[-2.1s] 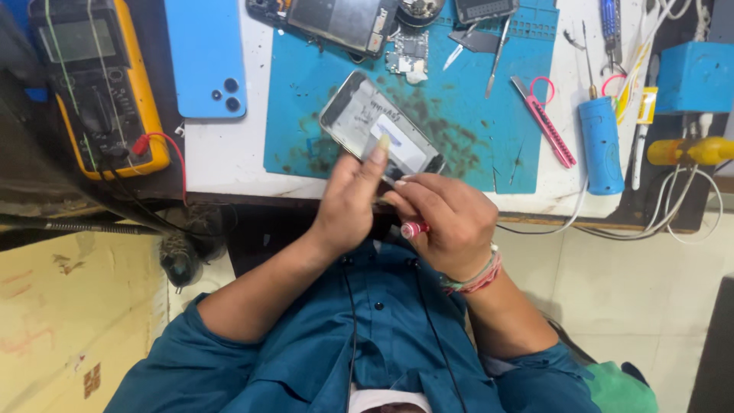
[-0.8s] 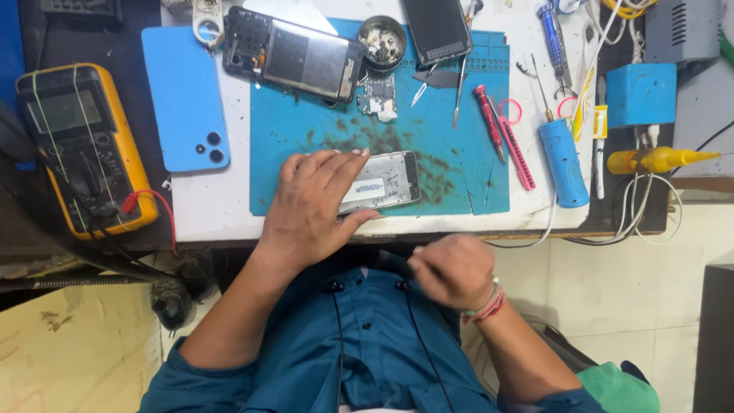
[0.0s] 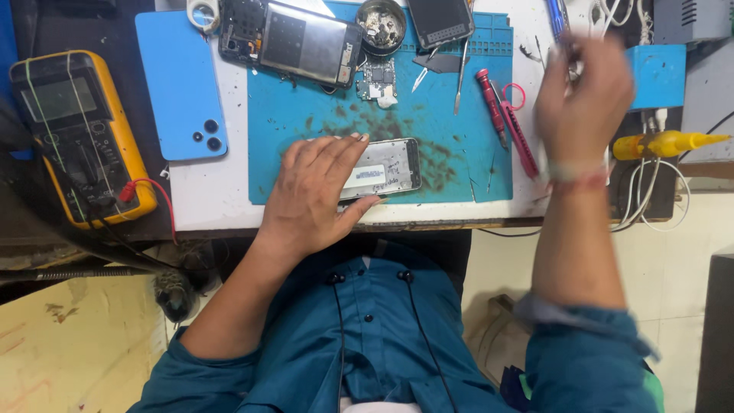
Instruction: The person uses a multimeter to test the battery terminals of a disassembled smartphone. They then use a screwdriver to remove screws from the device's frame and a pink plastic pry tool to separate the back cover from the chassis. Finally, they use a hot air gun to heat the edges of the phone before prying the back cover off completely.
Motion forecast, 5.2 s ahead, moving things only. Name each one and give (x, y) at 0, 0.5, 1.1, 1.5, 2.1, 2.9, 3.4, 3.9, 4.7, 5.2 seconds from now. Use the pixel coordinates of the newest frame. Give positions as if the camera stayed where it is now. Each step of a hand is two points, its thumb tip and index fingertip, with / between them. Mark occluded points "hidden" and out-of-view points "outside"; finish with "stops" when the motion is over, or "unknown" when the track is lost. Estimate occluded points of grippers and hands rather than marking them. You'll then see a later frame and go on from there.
blue screwdriver: (559, 19) (536, 66) (513, 113) (465, 127) (455, 133) (424, 127) (426, 121) (429, 121) (428, 124) (436, 120)
right hand: (557, 61)/(559, 49) (556, 23)/(558, 9) (536, 108)/(561, 77) (468, 130)/(522, 107) (458, 140)/(506, 118) (433, 125)/(452, 106) (443, 117)/(462, 94) (449, 119)/(466, 93) (455, 122)/(468, 93) (455, 123)/(480, 89)

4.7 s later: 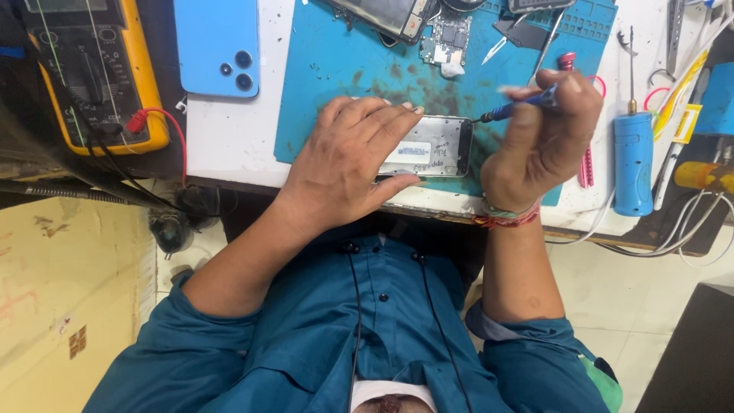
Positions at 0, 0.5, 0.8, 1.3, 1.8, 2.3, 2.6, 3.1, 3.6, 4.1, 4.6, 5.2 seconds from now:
gold smartphone: (406, 146) (406, 147) (405, 145) (404, 147) (398, 89) (416, 118) (402, 104) (325, 80) (348, 85) (351, 88) (398, 96) (395, 101)
blue screwdriver: (516, 107) (521, 103) (606, 85) (596, 24) (623, 46) stops
pink utility knife: (586, 161) (586, 161) (586, 161) (586, 161) (586, 161) (586, 161) (586, 161) (598, 137) (620, 139) (581, 170) (541, 192) (515, 194)
left hand: (416, 181)/(413, 109) (417, 183)/(414, 110) (416, 181)/(412, 110) (416, 183)/(416, 111) (399, 63)/(373, 74) (386, 92)/(402, 87) (395, 94)/(390, 70) (280, 62)/(357, 84) (314, 71)/(372, 78) (367, 86)/(367, 61) (395, 90)/(403, 76) (400, 95)/(397, 74)
right hand: (538, 109)/(571, 78) (534, 109)/(583, 76) (607, 87)/(672, 61) (582, 59)/(595, 22) (500, 136)/(511, 116) (456, 107)/(459, 80) (433, 118)/(425, 93) (598, 127)/(613, 105) (618, 163)/(635, 159) (552, 221)/(579, 166) (484, 164)/(497, 141) (452, 155)/(464, 143)

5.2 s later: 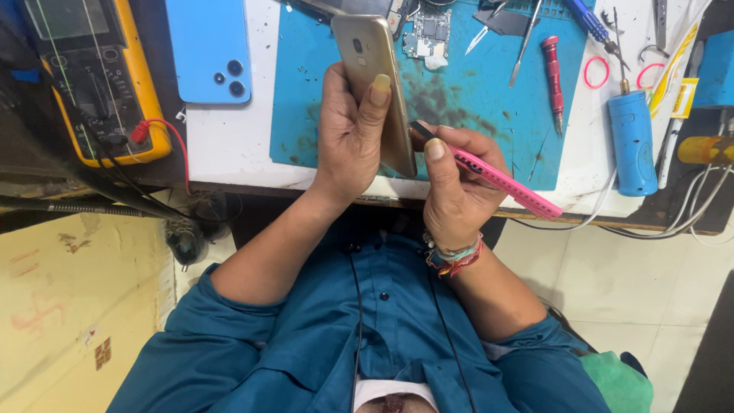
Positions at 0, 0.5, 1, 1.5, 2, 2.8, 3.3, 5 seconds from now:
gold smartphone: (376, 96) (375, 96) (389, 104) (369, 93) (366, 94) (373, 74) (392, 160) (216, 100)
pink utility knife: (499, 178) (492, 194) (473, 131) (510, 191) (482, 216) (566, 57) (532, 65) (532, 65)
left hand: (379, 90)/(378, 71) (389, 99)/(375, 84) (385, 92)/(397, 78) (364, 89)/(372, 74) (367, 93)/(369, 79) (378, 83)/(373, 58) (391, 183)/(381, 186) (235, 99)/(194, 96)
right hand: (437, 145)/(449, 133) (432, 140)/(442, 136) (448, 132)/(434, 123) (442, 165)/(453, 155) (424, 163)/(435, 160) (521, 90)/(516, 117) (427, 113)/(415, 100) (320, 50)/(324, 46)

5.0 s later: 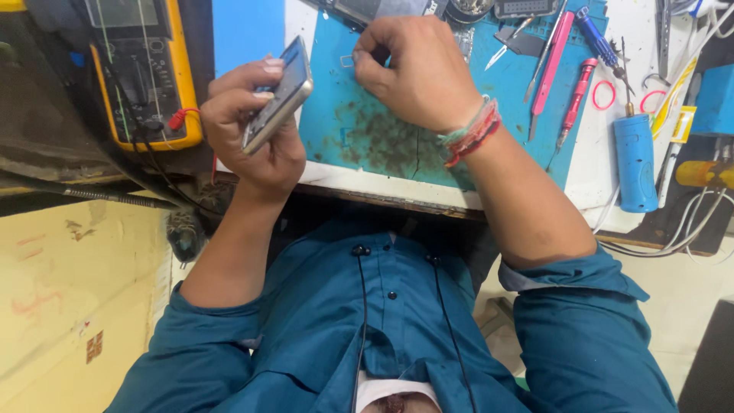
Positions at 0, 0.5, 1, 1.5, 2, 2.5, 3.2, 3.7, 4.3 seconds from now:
gold smartphone: (276, 98) (367, 123) (371, 125) (487, 135) (442, 155) (408, 185) (433, 198) (432, 220) (435, 235)
pink utility knife: (552, 63) (552, 63) (552, 63) (552, 63) (552, 63) (552, 63) (564, 71) (611, 113) (596, 139)
small SIM tray: (349, 61) hidden hidden hidden hidden hidden (367, 144) stops
left hand: (295, 98)/(257, 91) (354, 131)/(365, 130) (349, 136)/(366, 132) (410, 169)/(425, 150) (450, 188)/(463, 116) (415, 154)/(432, 146) (406, 138)/(470, 160) (411, 157)/(475, 186) (417, 169)/(479, 200)

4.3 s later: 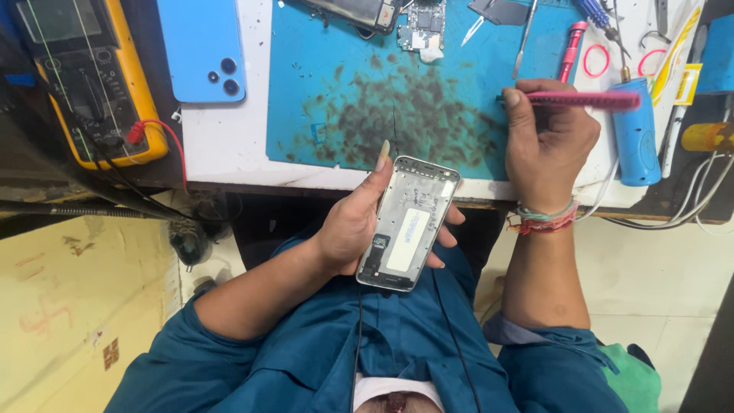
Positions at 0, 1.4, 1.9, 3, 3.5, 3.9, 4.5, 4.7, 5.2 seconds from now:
gold smartphone: (407, 224) (379, 147) (379, 147) (379, 147) (379, 147) (379, 147) (379, 147) (379, 147) (375, 143)
red screwdriver: (569, 60) (569, 60) (569, 60) (569, 60) (569, 60) (595, 53) (610, 51) stops
pink utility knife: (576, 100) (525, 40) (520, 104) (530, 94) (554, 79) (529, 88) (496, 99) stops
blue rotary tool with metal rod: (635, 133) (403, 219) (405, 229) (403, 221) (402, 225) (393, 223) (284, 247) (336, 226) (492, 224)
left hand: (382, 156)/(452, 182) (427, 209)/(425, 159) (433, 219)/(432, 175) (422, 228)/(417, 181) (424, 229)/(416, 184) (415, 231)/(408, 186) (306, 263)/(317, 221) (357, 244)/(361, 190) (401, 175)/(408, 128)
right hand: (515, 89)/(523, 89) (526, 88)/(542, 92) (561, 96)/(580, 83) (520, 109)/(508, 85) (531, 128)/(525, 112) (532, 104)/(545, 67) (553, 242)/(552, 253) (539, 223)/(552, 203) (477, 228)/(507, 200)

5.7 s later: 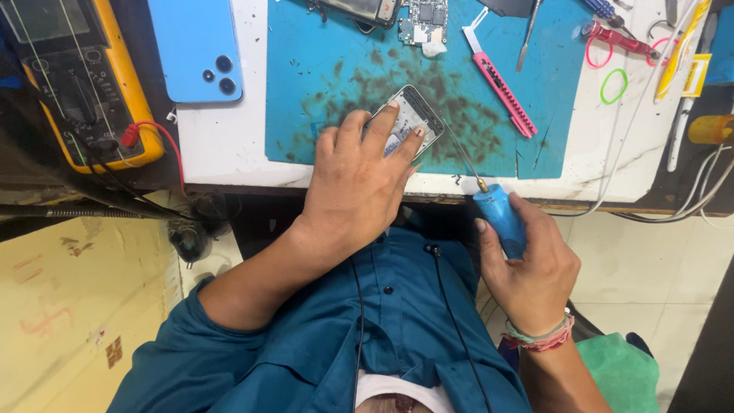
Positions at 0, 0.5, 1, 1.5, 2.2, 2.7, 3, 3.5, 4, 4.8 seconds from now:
blue rotary tool with metal rod: (502, 223) (494, 216) (493, 211) (495, 210) (498, 209) (493, 205) (487, 200) (480, 193) (482, 188) (479, 182)
left hand: (409, 169)/(421, 130) (410, 169)/(420, 132) (410, 172)/(419, 133) (411, 173)/(420, 132) (399, 176)/(418, 134) (385, 175)/(425, 123) stops
right hand: (481, 219)/(512, 194) (479, 218)/(506, 192) (477, 212)/(503, 186) (478, 212)/(502, 184) (486, 212)/(508, 184) (481, 208)/(501, 177) (475, 204)/(496, 174) (468, 198)/(489, 168) (470, 191)/(489, 163) (467, 187)/(488, 158)

